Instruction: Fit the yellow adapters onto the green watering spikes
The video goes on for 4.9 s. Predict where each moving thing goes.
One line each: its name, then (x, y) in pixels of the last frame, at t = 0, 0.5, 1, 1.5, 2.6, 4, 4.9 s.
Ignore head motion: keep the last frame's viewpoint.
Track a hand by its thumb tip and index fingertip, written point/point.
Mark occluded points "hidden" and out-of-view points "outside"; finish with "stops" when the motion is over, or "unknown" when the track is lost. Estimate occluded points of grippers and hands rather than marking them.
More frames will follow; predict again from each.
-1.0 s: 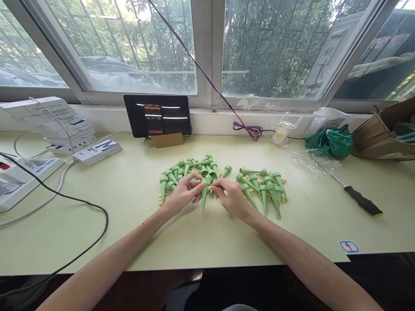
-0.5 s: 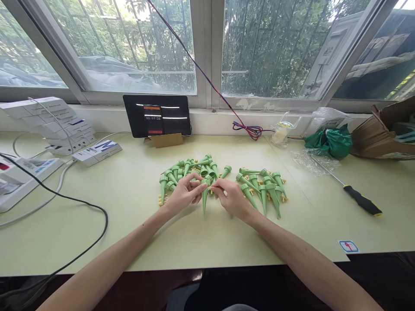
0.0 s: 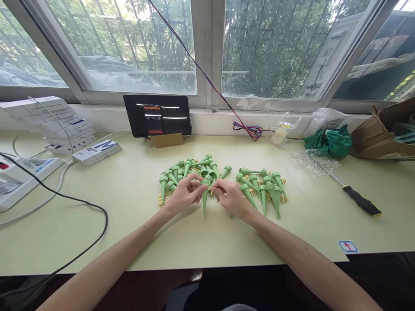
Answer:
green watering spike: (205, 196) (205, 197) (205, 196) (205, 196) (206, 196) (205, 196) (208, 213)
yellow valve adapter: (211, 190) (210, 190) (211, 190) (212, 190) (212, 190) (211, 190) (217, 207)
left hand: (208, 186)/(202, 185) (207, 186)/(203, 184) (209, 188)/(203, 185) (209, 187)/(203, 185) (210, 187)/(203, 185) (210, 186)/(204, 184) (217, 203)/(214, 199)
right hand: (213, 187)/(215, 196) (213, 188)/(215, 195) (213, 187)/(215, 195) (213, 187)/(215, 195) (213, 188)/(215, 195) (212, 188)/(214, 195) (226, 176)/(223, 182)

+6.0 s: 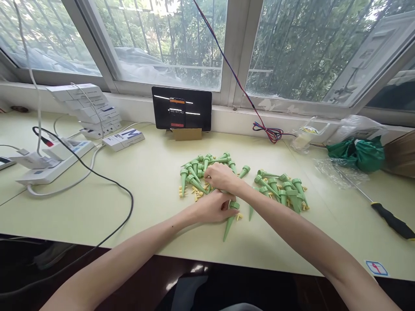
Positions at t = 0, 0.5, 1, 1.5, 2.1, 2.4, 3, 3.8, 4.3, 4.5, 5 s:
green watering spike: (230, 219) (230, 217) (230, 217) (230, 207) (224, 190) (224, 190) (223, 197) (222, 202) (222, 203) (222, 200) (221, 195)
yellow valve adapter: (239, 216) (240, 216) (239, 215) (237, 202) (230, 185) (231, 186) (230, 191) (228, 197) (229, 197) (229, 193) (229, 190)
small yellow valve screw: hidden hidden (207, 167) (241, 180) (238, 182) (237, 183) (238, 184) (240, 183) (239, 184) (238, 185) (237, 189)
left hand: (236, 212)/(236, 205) (237, 212)/(235, 208) (237, 211)/(234, 206) (235, 198)/(230, 198) (227, 182)/(221, 179) (227, 182)/(221, 180) (228, 187)/(221, 189) (219, 177)/(213, 185) (226, 194)/(224, 191) (225, 188)/(222, 189) (224, 185)/(222, 185)
right hand: (211, 178)/(211, 184) (209, 180)/(208, 183) (207, 166)/(206, 169) (241, 179)/(243, 181) (241, 181)/(241, 182) (240, 180)/(239, 183) (239, 185)/(240, 190) (242, 184)/(240, 188) (240, 185)/(239, 188) (240, 186)/(239, 189) (238, 188)/(238, 191)

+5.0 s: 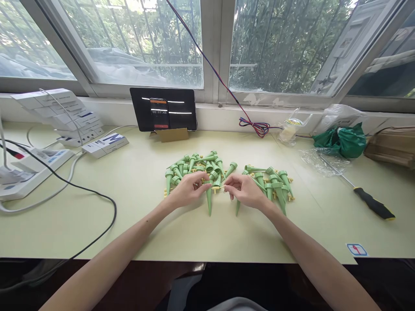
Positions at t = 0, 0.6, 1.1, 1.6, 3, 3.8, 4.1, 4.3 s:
right hand: (224, 187)/(225, 190) (221, 189)/(224, 190) (220, 191)/(223, 190) (221, 187)/(222, 194) (218, 193)/(222, 194) stops

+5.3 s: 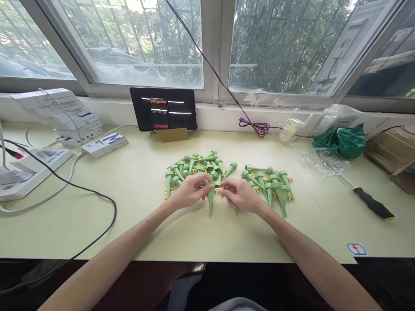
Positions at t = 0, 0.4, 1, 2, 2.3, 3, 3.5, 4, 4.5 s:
right hand: (220, 192)/(222, 193) (219, 191)/(223, 195) (218, 190)/(224, 195) (219, 192)/(224, 193) (220, 191)/(224, 194) (221, 188)/(226, 200) (220, 189)/(223, 191) (221, 185)/(222, 192) (220, 186)/(226, 197)

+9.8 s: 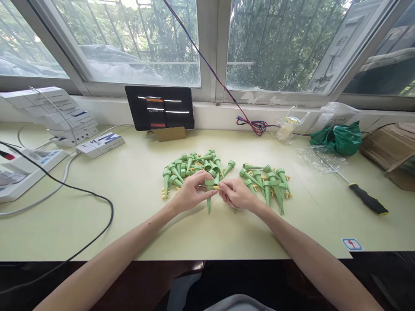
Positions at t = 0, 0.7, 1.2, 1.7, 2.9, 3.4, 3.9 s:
green watering spike: (209, 193) (205, 187) (208, 183) (206, 179) (201, 178) (199, 183) (203, 184)
green watering spike: (235, 211) (235, 211) (236, 198) (231, 203) (219, 190) stops
yellow valve adapter: (216, 187) (212, 179) (211, 174) (209, 172) (204, 170) (204, 175) (213, 179)
small yellow valve screw: (219, 187) (215, 178) (214, 172) (211, 169) (206, 167) (207, 172) (215, 175)
left hand: (216, 191)/(213, 184) (212, 182)/(206, 176) (209, 175)/(206, 175) (206, 173)/(202, 168) (201, 177)/(197, 168) (202, 187)/(195, 175) (210, 191)/(207, 179)
right hand: (217, 184)/(224, 197) (235, 166)/(237, 176) (233, 186)/(233, 182) (225, 197)/(218, 187) (223, 195)/(218, 185) (222, 197)/(219, 188) (221, 198)/(218, 186)

